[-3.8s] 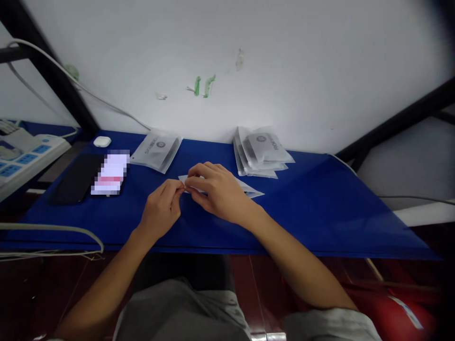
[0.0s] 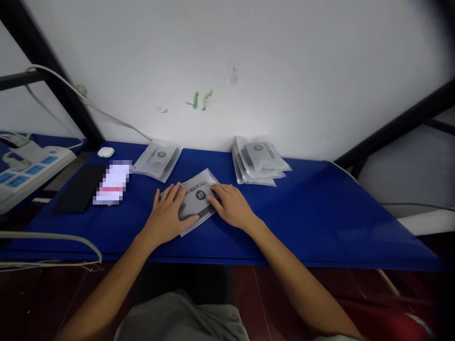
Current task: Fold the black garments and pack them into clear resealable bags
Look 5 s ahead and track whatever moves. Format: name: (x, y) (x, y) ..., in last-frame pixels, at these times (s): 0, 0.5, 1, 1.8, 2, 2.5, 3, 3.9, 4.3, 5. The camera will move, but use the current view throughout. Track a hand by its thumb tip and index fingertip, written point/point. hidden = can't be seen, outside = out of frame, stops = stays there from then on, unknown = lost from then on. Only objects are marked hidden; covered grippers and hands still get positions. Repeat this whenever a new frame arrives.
frosted ROCKBROS zip bag with black garment: (198, 199) (207, 205) (208, 207) (209, 209) (209, 211) (209, 213) (218, 210) (274, 151) (270, 147) (267, 147)
left hand: (196, 214)/(188, 188) (178, 198)/(175, 178) (191, 201)/(185, 186) (184, 182)/(184, 181) (183, 184)/(183, 186) (183, 186)/(180, 191) (189, 178)/(190, 182) (249, 119)/(249, 123) (245, 124)/(249, 123) (235, 139)/(234, 137)
right hand: (207, 198)/(207, 188) (211, 185)/(220, 191) (223, 200)/(223, 197) (233, 221)/(237, 229) (236, 220)/(242, 234) (240, 220)/(243, 234) (254, 219)/(250, 227) (310, 166)/(303, 172) (298, 158)/(292, 164) (303, 157)/(301, 157)

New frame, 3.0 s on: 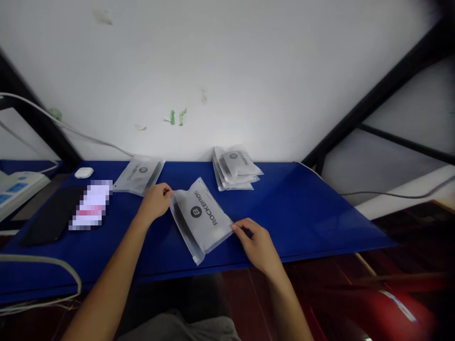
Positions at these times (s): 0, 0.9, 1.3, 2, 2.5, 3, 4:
frosted ROCKBROS zip bag with black garment: (200, 219) (245, 159) (243, 156) stops
left hand: (171, 191)/(173, 195) (222, 132)/(222, 135) (220, 136)/(224, 135) (213, 150)/(213, 148) (188, 190)/(191, 184) (178, 211)/(178, 200) (177, 212)/(177, 201)
right hand: (234, 223)/(232, 231) (274, 170)/(270, 176) (266, 164)/(263, 169) (269, 162)/(269, 162) (208, 188)/(204, 179) (196, 210)/(193, 198) (196, 210)/(193, 198)

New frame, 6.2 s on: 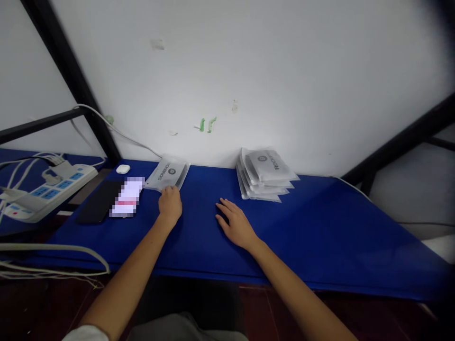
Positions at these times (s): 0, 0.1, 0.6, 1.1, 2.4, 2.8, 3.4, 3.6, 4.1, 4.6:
frosted ROCKBROS zip bag: (168, 175) (168, 176) (168, 175) (168, 175) (171, 193) (185, 194) (195, 206) (194, 206) (195, 203) (193, 200)
left hand: (175, 195)/(175, 192) (175, 195)/(175, 192) (173, 195)/(176, 192) (172, 194)/(176, 192) (177, 222)/(178, 225) (175, 214)/(173, 209) (199, 224)/(196, 201) (197, 223)/(197, 202) (196, 216)/(199, 202) (202, 210)/(206, 211)
right hand: (217, 216)/(215, 204) (218, 216)/(215, 204) (217, 216)/(214, 204) (217, 216)/(215, 204) (188, 181)/(189, 183) (209, 205)/(207, 206) (209, 227)/(208, 208) (212, 228)/(208, 209) (222, 219)/(213, 212) (223, 211)/(219, 210)

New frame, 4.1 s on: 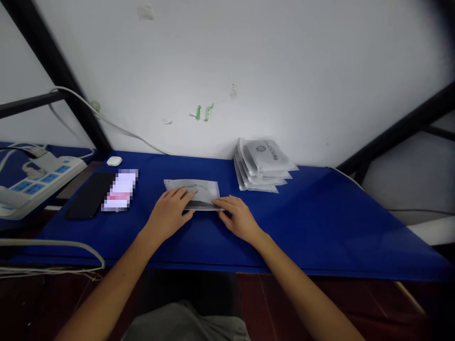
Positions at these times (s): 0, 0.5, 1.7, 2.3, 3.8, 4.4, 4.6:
left hand: (193, 208)/(196, 194) (200, 202)/(204, 203) (203, 204)/(207, 203) (203, 203)/(203, 203) (178, 208)/(178, 194) (184, 209)/(183, 194) (183, 207)/(185, 198)
right hand: (219, 210)/(210, 204) (221, 202)/(217, 202) (225, 201)/(219, 205) (221, 203)/(216, 205) (223, 203)/(217, 193) (216, 207)/(212, 199) (217, 206)/(215, 207)

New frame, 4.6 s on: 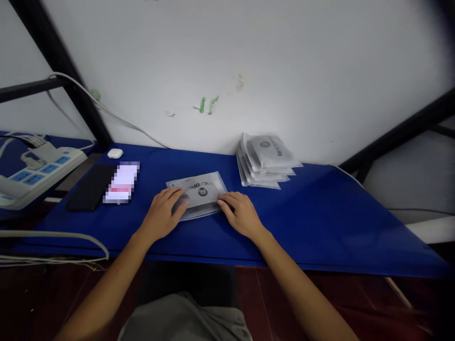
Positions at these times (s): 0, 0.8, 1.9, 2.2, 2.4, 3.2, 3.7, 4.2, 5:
frosted ROCKBROS zip bag: (198, 195) (203, 202) (203, 213) (205, 213) (206, 212) (214, 197) (155, 161) (163, 173) (163, 173)
black garment: hidden hidden hidden hidden hidden (204, 221) (204, 221) (200, 200) (206, 194)
left hand: (185, 202)/(187, 192) (174, 185)/(174, 185) (174, 188)/(177, 191) (174, 184)/(178, 187) (174, 183)/(178, 184) (171, 163)/(175, 164) (125, 167)/(125, 164) (195, 198)/(196, 189) (203, 212)/(203, 192)
right hand: (219, 201)/(217, 202) (217, 183)/(215, 178) (230, 193)/(227, 194) (237, 190)/(233, 191) (242, 188)/(236, 188) (259, 170)/(254, 165) (233, 190)/(228, 185) (205, 210)/(202, 197) (212, 202)/(211, 194)

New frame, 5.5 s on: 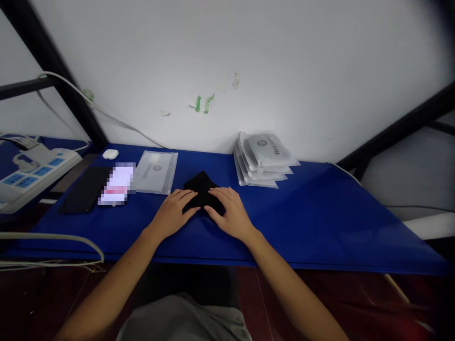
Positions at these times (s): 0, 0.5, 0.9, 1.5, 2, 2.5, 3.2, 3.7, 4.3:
black garment: (202, 193) (202, 194) (210, 199) (198, 200) (194, 201) (191, 202) (194, 199) (197, 220) (196, 202)
left hand: (198, 206)/(200, 194) (201, 208)/(204, 195) (191, 194)/(192, 189) (180, 197)/(179, 189) (157, 187)/(160, 179) (171, 197)/(175, 186) (171, 186)/(174, 187) (174, 197)/(172, 199) (178, 205)/(176, 198)
right hand: (207, 206)/(206, 193) (213, 206)/(206, 202) (231, 196)/(227, 186) (219, 205)/(220, 208) (229, 198)/(227, 189) (234, 199)/(229, 196) (237, 192)/(234, 190) (239, 219)/(238, 213) (232, 211)/(232, 201)

